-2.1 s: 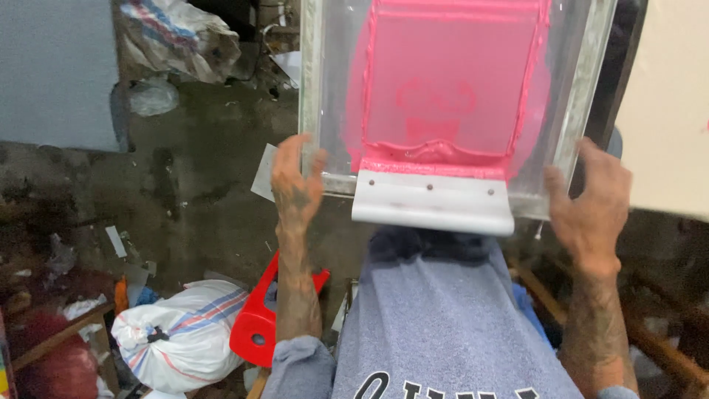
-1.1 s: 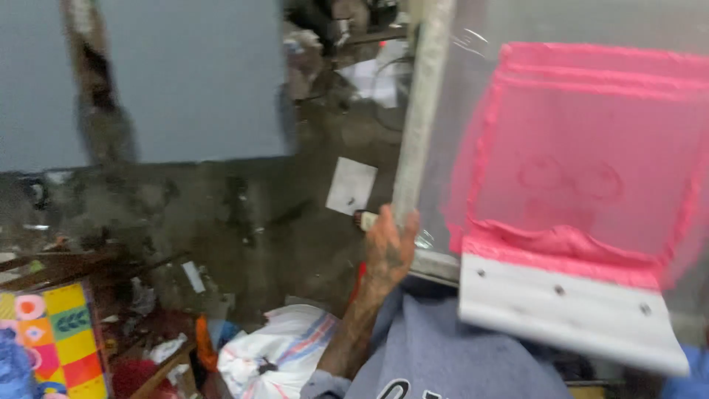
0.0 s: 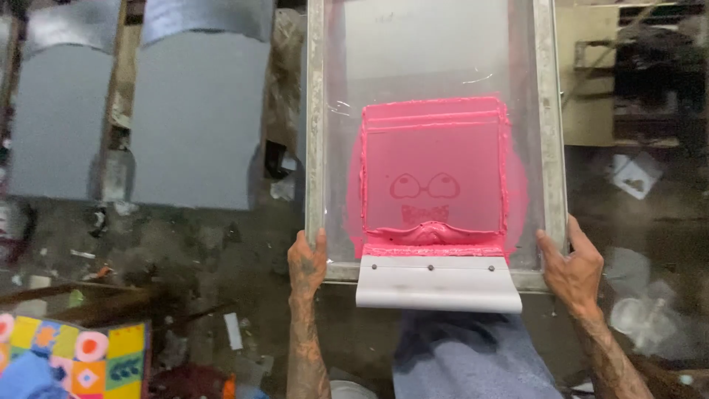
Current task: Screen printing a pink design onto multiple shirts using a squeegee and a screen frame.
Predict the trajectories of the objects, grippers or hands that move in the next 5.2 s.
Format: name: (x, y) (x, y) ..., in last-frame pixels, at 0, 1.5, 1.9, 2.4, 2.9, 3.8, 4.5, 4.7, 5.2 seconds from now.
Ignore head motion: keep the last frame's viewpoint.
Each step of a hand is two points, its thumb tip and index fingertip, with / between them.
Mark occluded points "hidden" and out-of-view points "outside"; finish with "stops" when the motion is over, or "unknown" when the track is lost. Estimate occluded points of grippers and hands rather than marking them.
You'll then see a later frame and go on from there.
metal screen frame with pink ink: (432, 122) (422, 107) (417, 126) stops
aluminum-handled squeegee: (436, 283) (438, 249) (442, 208) (414, 190) (410, 215) (408, 133) (408, 172) (412, 211) (408, 119)
left hand: (321, 233)/(315, 249) (332, 205)/(319, 221) (357, 193)/(331, 181) (382, 183)/(376, 184) (373, 201)/(375, 212) (372, 142)/(379, 124) (378, 167)/(371, 170) (378, 208)/(373, 213) (377, 129)/(374, 117)
right hand: (540, 231)/(553, 213) (484, 255)/(475, 245) (488, 214)/(486, 209) (451, 188)/(453, 185) (431, 198)/(430, 210) (436, 131)/(437, 132) (430, 168)/(432, 168) (411, 223)/(432, 208) (419, 118)/(433, 116)

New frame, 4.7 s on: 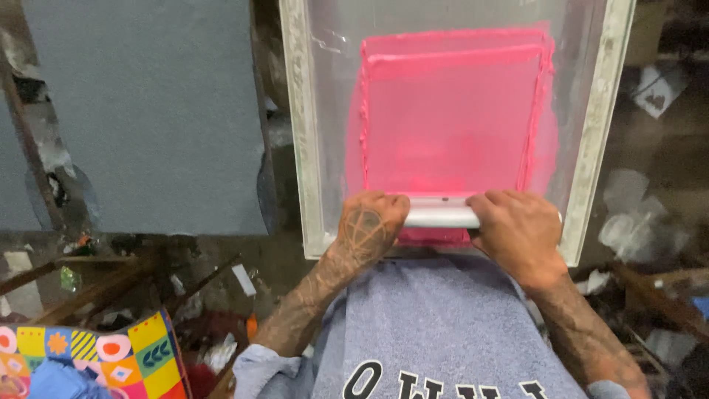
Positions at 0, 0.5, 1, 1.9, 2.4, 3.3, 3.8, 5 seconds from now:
metal screen frame with pink ink: (454, 78) (454, 78) (454, 78) (454, 78) (454, 78) (454, 78) (454, 78) (400, 9)
aluminum-handled squeegee: (445, 212) (451, 58) (451, 234) (457, 196) (453, 231) (449, 179) (434, 182) (403, 180)
left hand: (396, 207)/(389, 218) (397, 75)/(394, 53) (411, 225)/(398, 230) (412, 185)/(399, 188) (395, 211)/(400, 219) (403, 173)/(407, 172) (305, 137)/(284, 118) (283, 128)/(275, 136)
right hand: (447, 235)/(480, 214) (478, 62)/(504, 58) (467, 246)/(487, 229) (486, 178)/(502, 183) (489, 226)/(482, 226) (486, 186)/(471, 175) (552, 125)/(590, 86) (509, 115)/(520, 103)

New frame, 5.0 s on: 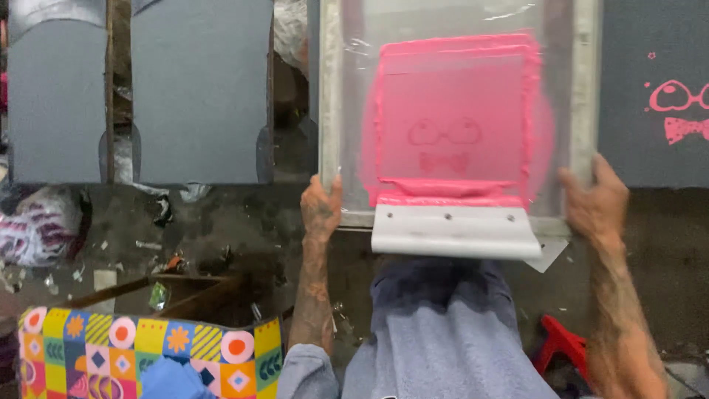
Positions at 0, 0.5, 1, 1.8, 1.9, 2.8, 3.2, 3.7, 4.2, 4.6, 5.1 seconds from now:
metal screen frame with pink ink: (456, 72) (449, 81) (449, 93) (455, 116) stops
aluminum-handled squeegee: (454, 231) (452, 244) (451, 244) (471, 247) (476, 248) (510, 167) (477, 145) (493, 171) (494, 256) (493, 281) (494, 263)
left hand: (337, 177)/(327, 187) (340, 187)/(329, 203) (332, 179)/(323, 193) (435, 268)/(432, 202) (418, 240)/(442, 207) (448, 160)/(436, 158) (417, 158)/(432, 135) (445, 159)/(434, 156) (426, 260)/(441, 228) (415, 277)/(435, 268) (444, 245)/(437, 252)
right hand: (563, 171)/(573, 160) (573, 170)/(575, 162) (511, 223)/(524, 175) (517, 263)/(512, 250) (526, 264)/(517, 247) (557, 181)/(553, 160) (517, 146)/(527, 143) (545, 168)/(546, 166) (541, 272)/(555, 255) (562, 299)/(550, 280) (542, 249)/(555, 267)

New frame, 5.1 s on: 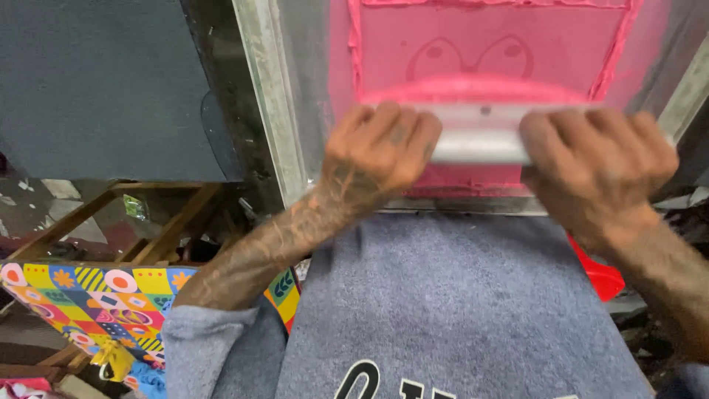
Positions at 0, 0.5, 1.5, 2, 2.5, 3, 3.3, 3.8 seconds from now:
aluminum-handled squeegee: (483, 133) outside outside (459, 104) outside (461, 157) (480, 55) (467, 59)
left hand: (431, 116)/(422, 124) outside outside (392, 136)/(396, 110) outside (405, 146)/(406, 146) (396, 50)/(414, 51) (402, 46)/(394, 50)
right hand: (538, 111)/(545, 130) outside outside (490, 101)/(515, 113) outside (487, 149)/(507, 158) (546, 24)/(557, 59) (512, 23)/(544, 53)

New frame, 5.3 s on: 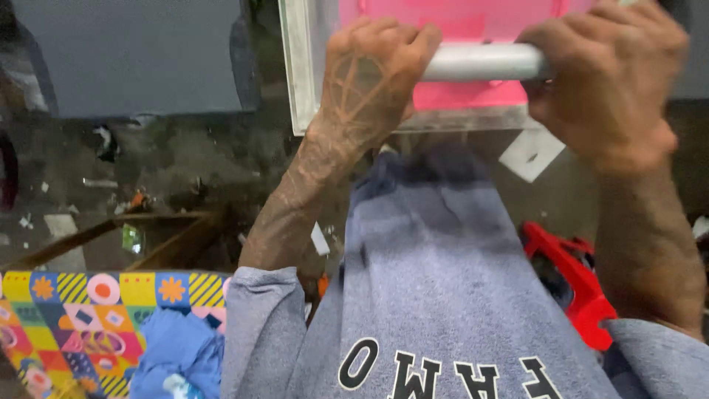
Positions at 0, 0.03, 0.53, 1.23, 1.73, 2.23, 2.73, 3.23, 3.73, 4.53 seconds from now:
metal screen frame with pink ink: (460, 22) (460, 22) (460, 22) (432, 5) (462, 16) outside (414, 5) outside (368, 20) (368, 20)
aluminum-handled squeegee: (482, 62) (479, 57) (448, 82) (424, 172) (446, 225) (399, 164) (411, 202) (409, 183) (412, 151) (419, 243)
left hand: (413, 62)/(415, 53) (400, 58)/(414, 45) (400, 90)/(411, 77) (295, 116)/(281, 115) (306, 157)/(291, 147) (277, 115)/(264, 113) (297, 138)/(287, 153) (293, 120)/(284, 129) (384, 193)/(376, 125) (363, 220)/(362, 231)
right hand: (538, 57)/(526, 47) (536, 47)/(525, 38) (488, 91)/(475, 71) (545, 97)/(561, 86) (576, 154)/(595, 139) (508, 96)/(530, 74) (525, 133)/(541, 112) (429, 195)/(417, 174) (453, 161)/(455, 157) (463, 234)/(451, 238)

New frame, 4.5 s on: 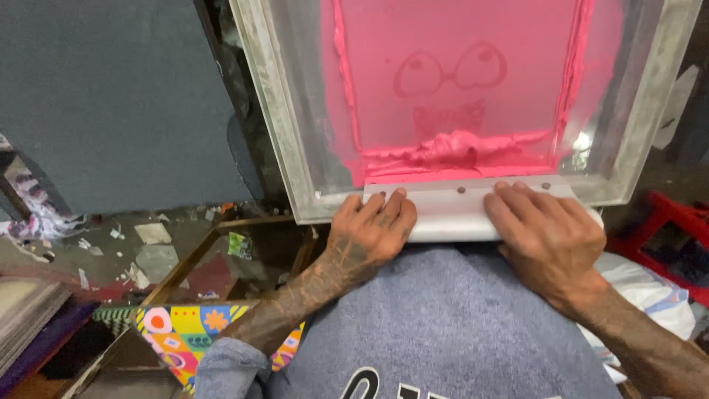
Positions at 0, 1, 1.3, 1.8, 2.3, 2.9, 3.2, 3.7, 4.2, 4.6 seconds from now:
aluminum-handled squeegee: (463, 211) (422, 16) outside (450, 133) outside (450, 179) (450, 131) (439, 80) (452, 199) (461, 144)
left hand: (401, 192)/(401, 203) (360, 38)/(368, 9) outside (433, 149)/(394, 141) outside (379, 201)/(387, 190) (396, 126)/(392, 132) (371, 91)/(365, 70) (389, 189)/(396, 190) (385, 141)/(395, 145)
right hand: (510, 196)/(497, 202) (482, 25)/(483, 1) outside (485, 132)/(491, 129) outside (495, 172)/(506, 184) (496, 109)/(513, 126) (491, 84)/(509, 66) (502, 205)/(493, 196) (485, 131)/(503, 129)

